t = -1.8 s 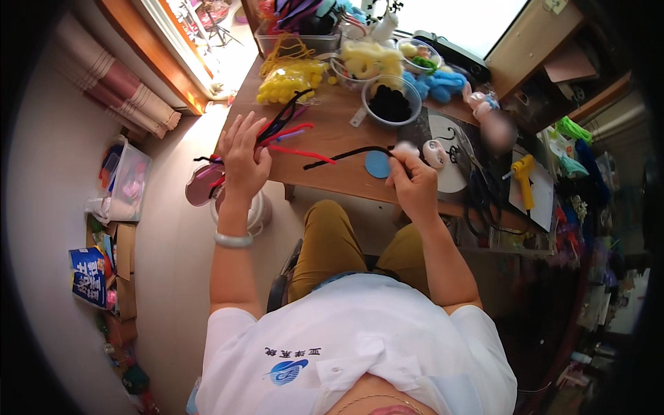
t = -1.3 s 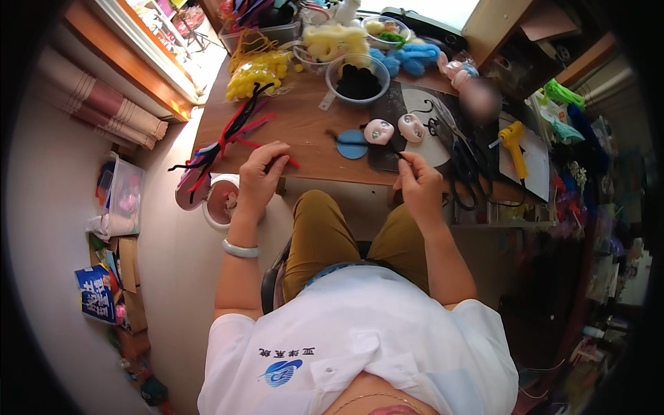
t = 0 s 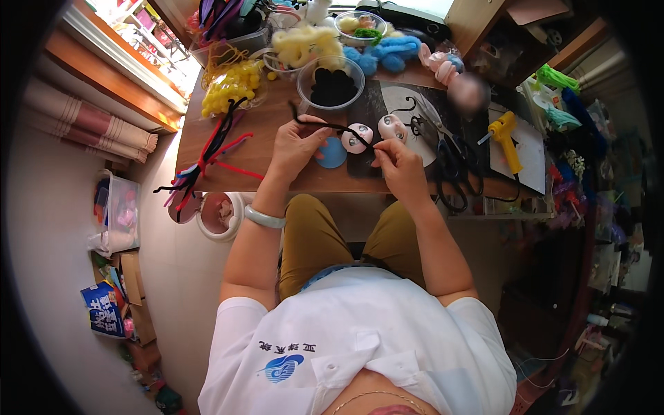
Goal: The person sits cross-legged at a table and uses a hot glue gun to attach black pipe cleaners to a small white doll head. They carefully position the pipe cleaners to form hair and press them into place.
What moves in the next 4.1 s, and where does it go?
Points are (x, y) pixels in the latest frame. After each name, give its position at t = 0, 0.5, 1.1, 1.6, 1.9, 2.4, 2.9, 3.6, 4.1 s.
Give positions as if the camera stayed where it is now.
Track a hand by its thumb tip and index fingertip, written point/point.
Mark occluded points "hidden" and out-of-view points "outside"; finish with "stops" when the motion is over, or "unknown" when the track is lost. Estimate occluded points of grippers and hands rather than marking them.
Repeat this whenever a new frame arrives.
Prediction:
black pipe cleaner: (334, 126) (333, 135) (332, 129) (331, 128) (316, 133) (340, 196) (348, 212) (352, 220) (355, 202)
left hand: (328, 132)/(327, 124) (327, 144)/(324, 126) (322, 129)/(319, 126) (325, 132)/(321, 130) (308, 135)/(302, 134) (338, 192)/(336, 185) (347, 208)/(354, 212) (350, 218)/(359, 226) (334, 205)/(338, 199)
right hand: (379, 152)/(377, 149) (378, 154)/(377, 151) (383, 151)/(382, 153) (381, 151)/(382, 155) (399, 153)/(397, 156) (361, 204)/(357, 193) (352, 191)/(346, 187) (366, 182)/(364, 187) (377, 178)/(371, 181)

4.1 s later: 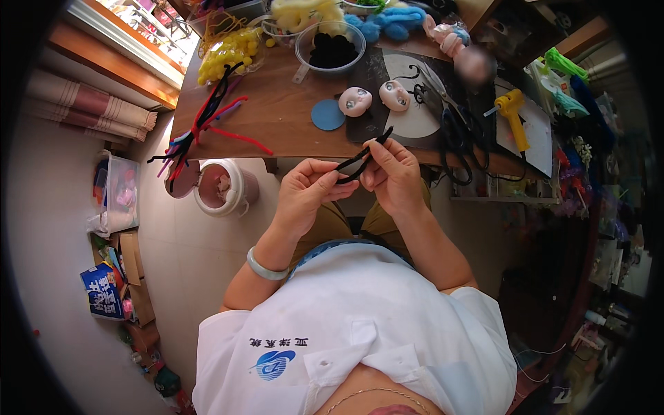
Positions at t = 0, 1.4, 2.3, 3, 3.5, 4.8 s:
black pipe cleaner: (353, 168) (350, 173) (353, 168) (349, 125) (345, 118) (348, 123)
left hand: (330, 171)/(335, 165) (329, 177)/(330, 176) (341, 172)/(342, 173) (330, 122)/(330, 123) (331, 96)/(332, 94) (330, 96)/(329, 90)
right hand: (377, 143)/(370, 146) (396, 137)/(385, 137) (402, 127)/(402, 108) (379, 106)/(378, 97) (368, 121)/(373, 119) (375, 121)/(378, 121)

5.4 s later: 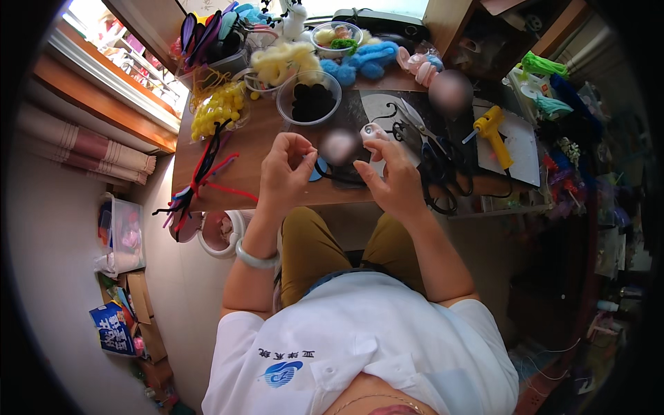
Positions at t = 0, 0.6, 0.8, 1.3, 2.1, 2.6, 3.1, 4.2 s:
black pipe cleaner: (334, 176) (355, 206) (355, 203) (341, 209) (336, 211) (340, 215) (324, 203) (266, 126)
large black-handled scissors: (438, 161) (438, 161) (448, 161) (438, 163) (431, 184) (383, 210) (319, 193) (432, 153)
left hand: (315, 153)/(308, 146) (338, 191)/(337, 174) (333, 186)/(333, 172) (317, 189)/(318, 176) (310, 187)/(308, 173) (313, 188)/(309, 170) (298, 189)/(286, 166) (266, 124)/(261, 114)
right hand: (361, 164)/(367, 153) (427, 159)/(427, 153) (452, 169)/(456, 160) (439, 160)/(445, 155) (445, 191)/(436, 185) (397, 227)/(389, 199) (338, 208)/(334, 188) (429, 165)/(443, 144)

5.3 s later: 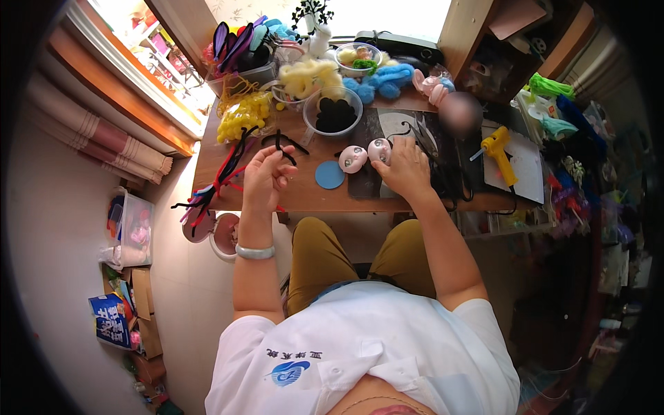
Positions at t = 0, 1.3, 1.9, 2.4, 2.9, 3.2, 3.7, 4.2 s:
black pipe cleaner: (282, 151) hidden (365, 207) (371, 221) (352, 238) (347, 239) (352, 246) (346, 239)
small white doll head: (380, 153) (351, 243) (335, 228) (337, 244) (325, 253) (317, 248) (320, 251) (321, 242)
left hand: (279, 152)/(279, 148) (333, 235)/(354, 229) (331, 232)/(340, 227) (336, 244)/(345, 245) (323, 248)/(334, 251) (308, 240)/(321, 246) (306, 248)/(319, 248) (324, 253)/(315, 231)
right hand: (378, 162)/(392, 148) (357, 231)/(344, 227) (367, 211)/(363, 207) (367, 205)/(363, 204) (344, 234)/(341, 232) (341, 235)/(337, 230) (345, 240)/(342, 235) (339, 241)/(339, 235)

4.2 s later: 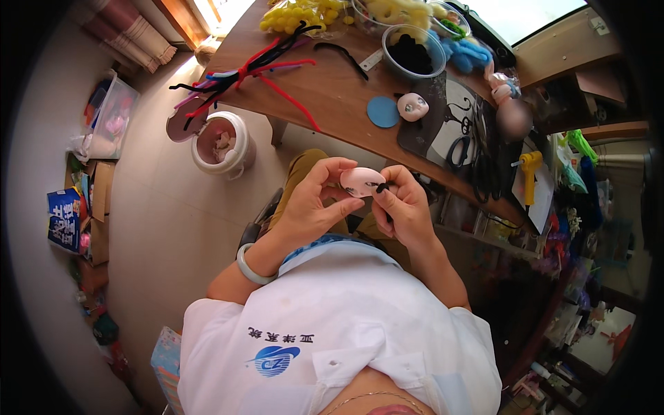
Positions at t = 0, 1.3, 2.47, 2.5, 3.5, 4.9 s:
black pipe cleaner: (385, 189) (344, 183) (355, 183) (356, 186) (364, 194) (359, 194)
small white doll head: (362, 183) (333, 216) (328, 177) (330, 177) (336, 180) (340, 186)
left hand: (357, 196)/(353, 167) (342, 189)/(338, 186) (310, 158)/(333, 157) (312, 159)/(334, 157) (332, 180)/(335, 160) (334, 188)/(338, 167)
right hand: (379, 188)/(377, 181) (348, 200)/(349, 200) (361, 195)/(359, 187) (361, 197)/(359, 189) (358, 196)/(363, 195) (367, 202)/(368, 203)

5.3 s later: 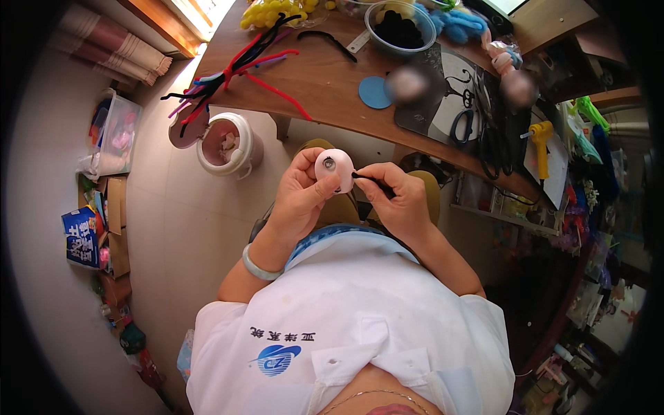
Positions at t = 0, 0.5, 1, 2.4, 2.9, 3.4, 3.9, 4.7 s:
black pipe cleaner: (373, 183) (360, 182) (355, 185) (363, 182) (359, 185) (358, 190) (360, 191) (364, 211)
small white doll head: (334, 171) (333, 163) (336, 169) (338, 172) (338, 178) (337, 176) (336, 183) (343, 186)
left hand: (332, 177)/(328, 152) (344, 191)/(342, 154) (349, 193)/(349, 177) (343, 186)/(336, 143) (346, 197)/(340, 153) (346, 193)/(342, 156) (343, 201)/(341, 166) (351, 200)/(352, 176)

